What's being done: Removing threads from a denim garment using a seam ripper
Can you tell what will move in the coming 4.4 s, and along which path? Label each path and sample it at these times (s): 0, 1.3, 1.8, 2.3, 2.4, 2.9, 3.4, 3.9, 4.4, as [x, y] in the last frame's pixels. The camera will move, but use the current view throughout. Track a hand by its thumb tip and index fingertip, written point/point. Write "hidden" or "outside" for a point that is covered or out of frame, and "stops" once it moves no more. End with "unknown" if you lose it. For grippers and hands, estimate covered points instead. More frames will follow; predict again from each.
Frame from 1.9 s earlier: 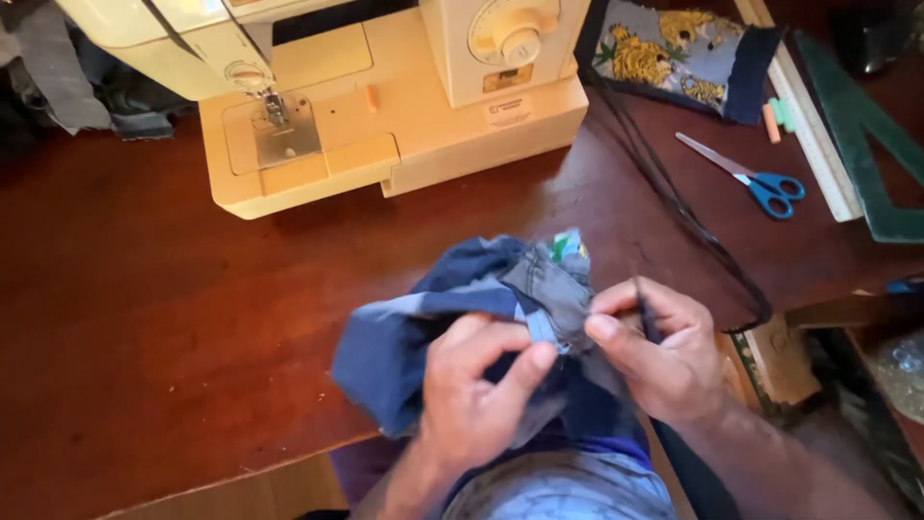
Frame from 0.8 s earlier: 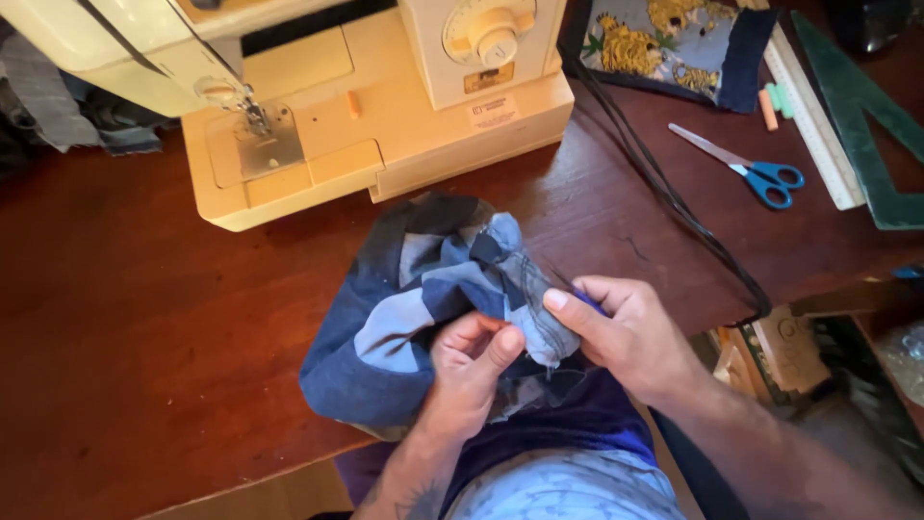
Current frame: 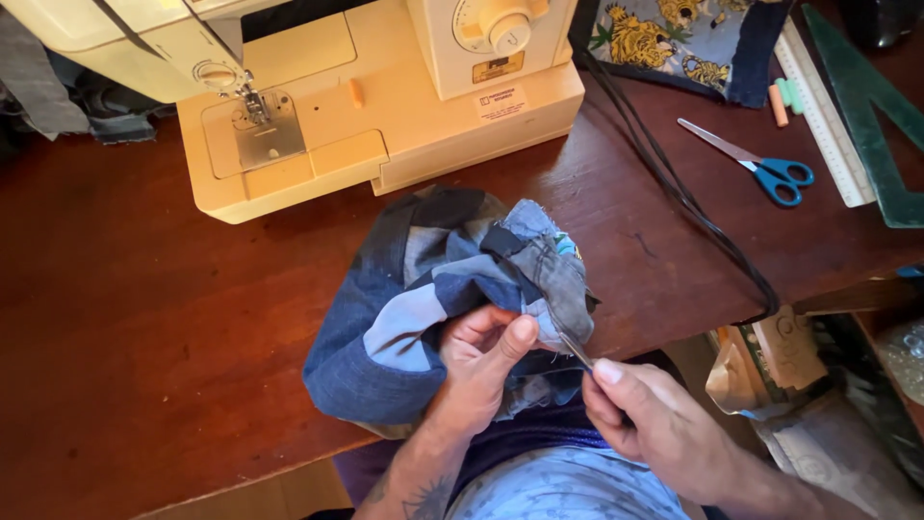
purple-handled thread snips: [583, 358] [585, 357] [649, 325] [626, 274] [635, 277] [607, 272] [594, 376] [593, 370] [591, 365]
left hand: [530, 325]/[532, 330] [536, 330]/[536, 331] [543, 335]/[542, 334] [544, 321]/[520, 373] [545, 326]/[531, 372] [524, 310]/[529, 343] [520, 315]/[523, 343] [526, 316]/[531, 343] [528, 316]/[543, 335]
right hand: [597, 364]/[619, 421] [594, 353]/[609, 412] [589, 325]/[637, 352] [583, 284]/[597, 295] [592, 284]/[606, 300] [572, 264]/[577, 275] [603, 378]/[633, 441] [600, 365]/[620, 431] [600, 361]/[617, 427]

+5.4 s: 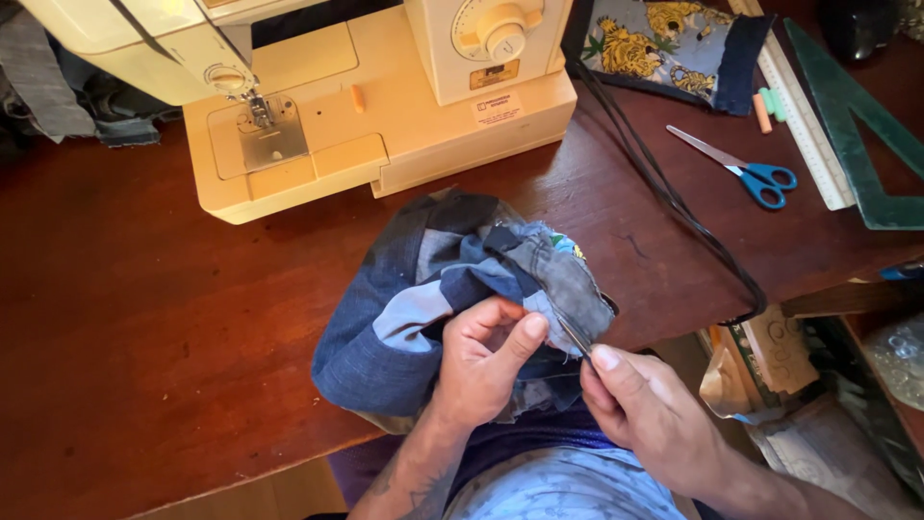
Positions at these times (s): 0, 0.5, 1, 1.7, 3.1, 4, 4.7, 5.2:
purple-handled thread snips: [583, 347] [596, 342] [635, 291] [596, 346] [576, 339] [661, 314] [666, 276] [628, 296]
left hand: [542, 323]/[544, 330] [542, 323]/[546, 329] [540, 319]/[546, 330] [534, 322]/[535, 329] [538, 321]/[543, 329] [544, 323]/[545, 330] [547, 318]/[538, 340] [527, 302]/[527, 328]
right hand: [598, 349]/[613, 407] [608, 345]/[624, 402] [586, 302]/[605, 306] [601, 358]/[629, 398] [577, 350]/[606, 405] [621, 310]/[642, 332] [627, 271]/[624, 289] [616, 332]/[625, 393]

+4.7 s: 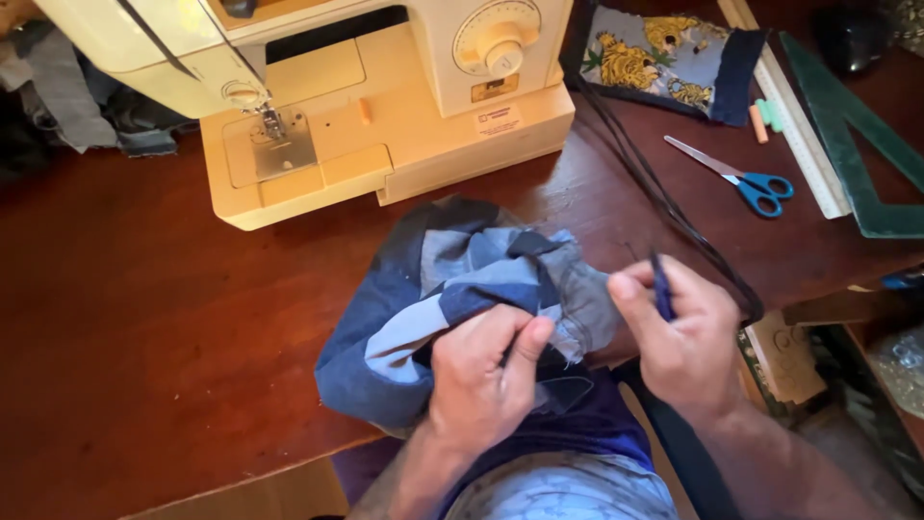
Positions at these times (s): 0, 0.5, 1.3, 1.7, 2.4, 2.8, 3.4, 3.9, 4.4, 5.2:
purple-handled thread snips: [660, 285] [623, 304] [571, 332] [568, 332] [569, 329] [575, 327] [749, 197] [686, 272] [674, 230] [595, 227]
left hand: [543, 324]/[534, 345] [526, 309]/[526, 334] [532, 314]/[531, 337] [526, 311]/[524, 340] [530, 314]/[529, 337] [532, 317]/[531, 337] [524, 332]/[507, 372] [559, 318]/[528, 317] [570, 347]/[537, 331] [511, 303]/[506, 320]
right hand: [621, 280]/[620, 297] [611, 339]/[620, 398] [587, 338]/[602, 392] [579, 341]/[598, 393] [579, 340]/[589, 393] [587, 343]/[602, 396] [651, 214]/[714, 223] [589, 296]/[656, 295] [573, 261]/[648, 260] [533, 241]/[589, 248]

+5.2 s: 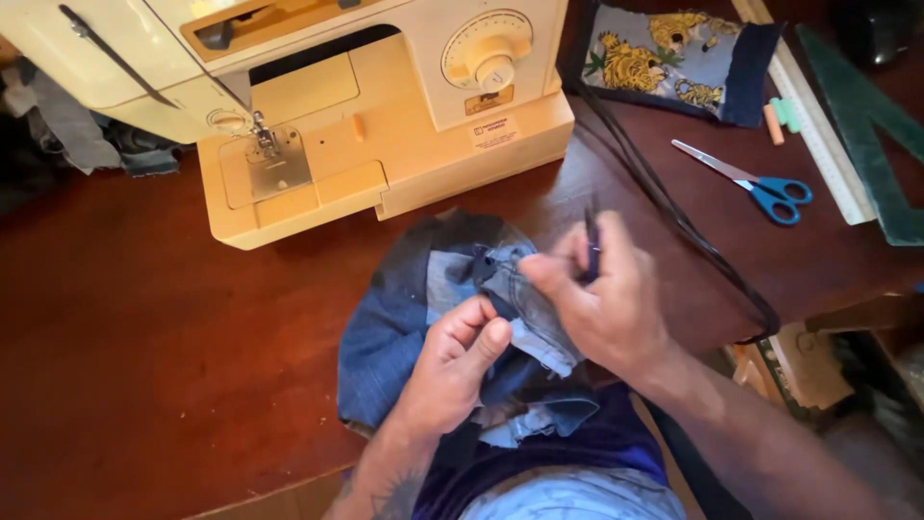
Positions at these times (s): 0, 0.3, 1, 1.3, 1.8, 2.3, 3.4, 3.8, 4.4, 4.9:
purple-handled thread snips: [592, 246] [611, 337] [550, 342] [541, 335] [545, 334] [600, 367] [578, 269] [581, 259] [581, 275] [599, 357]
left hand: [506, 325]/[502, 341] [504, 321]/[495, 342] [508, 321]/[502, 340] [510, 320]/[500, 345] [510, 320]/[499, 343] [519, 317]/[513, 334] [540, 321]/[534, 346] [551, 324]/[535, 346] [553, 348]/[543, 355] [528, 333]/[529, 343]
right hand: [528, 260]/[587, 267] [584, 349]/[611, 306] [561, 365]/[563, 339] [554, 357]/[552, 337] [569, 356]/[561, 341] [615, 372]/[591, 315] [536, 259]/[548, 281] [551, 251]/[575, 272] [544, 270]/[585, 299] [605, 386]/[605, 329]

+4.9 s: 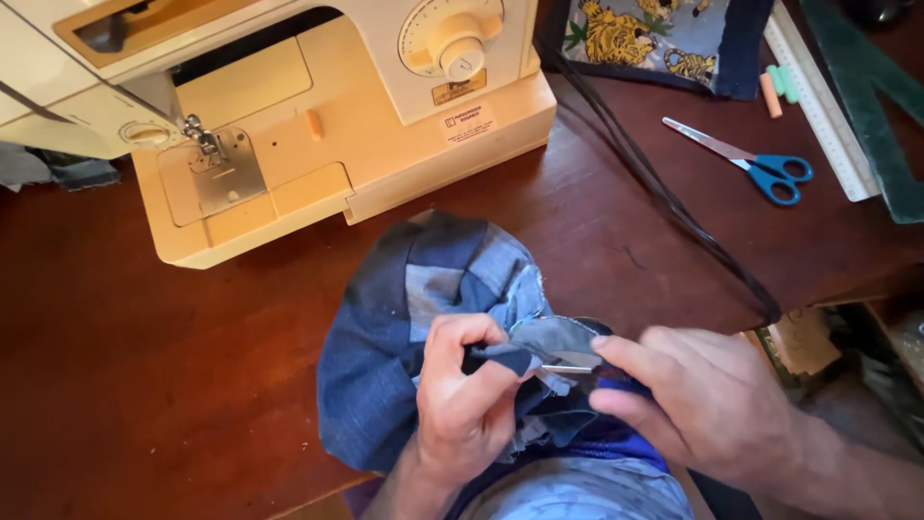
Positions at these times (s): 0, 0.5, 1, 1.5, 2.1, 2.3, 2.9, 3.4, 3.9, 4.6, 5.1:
blue patchwork denim garment: [448, 321] [443, 322] [443, 322] [441, 326] [441, 327] [441, 326] [433, 333] [434, 339] [431, 341] stops
purple-handled thread snips: [595, 374] [574, 374] [560, 364] [561, 360] [564, 337] [565, 331] [568, 316] [597, 308] [583, 354] [539, 364] [555, 348]
left hand: [516, 357]/[518, 367] [513, 362]/[526, 366] [522, 361]/[519, 369] [523, 359]/[527, 367] [517, 360]/[534, 366] [522, 362]/[531, 373] [532, 362]/[505, 379] [519, 392]/[513, 396] [513, 370]/[529, 363] [518, 374]/[512, 384] [517, 381]/[512, 388]
right hand: [603, 405]/[600, 343] [587, 398]/[590, 356] [604, 413]/[573, 357] [610, 400]/[581, 346] [606, 403]/[578, 352] [604, 403]/[577, 354] [546, 349]/[558, 339] [563, 330]/[592, 325] [587, 394]/[590, 324] [574, 392]/[554, 356] [569, 413]/[550, 368]

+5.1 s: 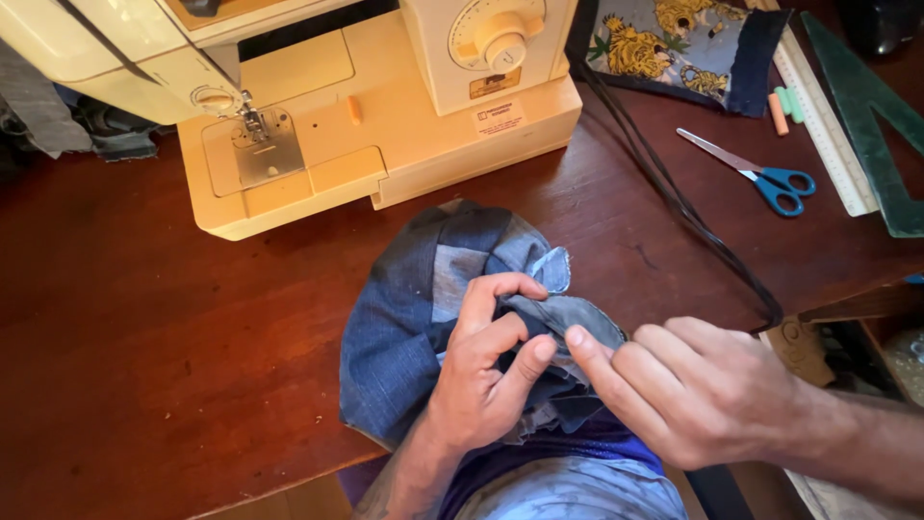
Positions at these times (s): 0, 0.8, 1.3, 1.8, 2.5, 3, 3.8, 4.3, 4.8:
purple-handled thread snips: [576, 322] [590, 312] [608, 308] [594, 344] [569, 340] [594, 300] [630, 282] [628, 322] [620, 301]
left hand: [544, 343]/[534, 358] [556, 352]/[547, 350] [544, 356]/[538, 360] [540, 343]/[537, 352] [545, 344]/[537, 352] [554, 369]/[551, 363] [548, 350]/[541, 357] [564, 342]/[557, 347] [558, 345]/[551, 352]
right hand: [592, 374]/[575, 334] [568, 332]/[573, 313] [581, 326]/[595, 331] [608, 370]/[604, 318] [611, 379]/[584, 334] [561, 369]/[559, 286] [601, 293]/[610, 316] [570, 353]/[611, 318] [585, 321]/[600, 331]

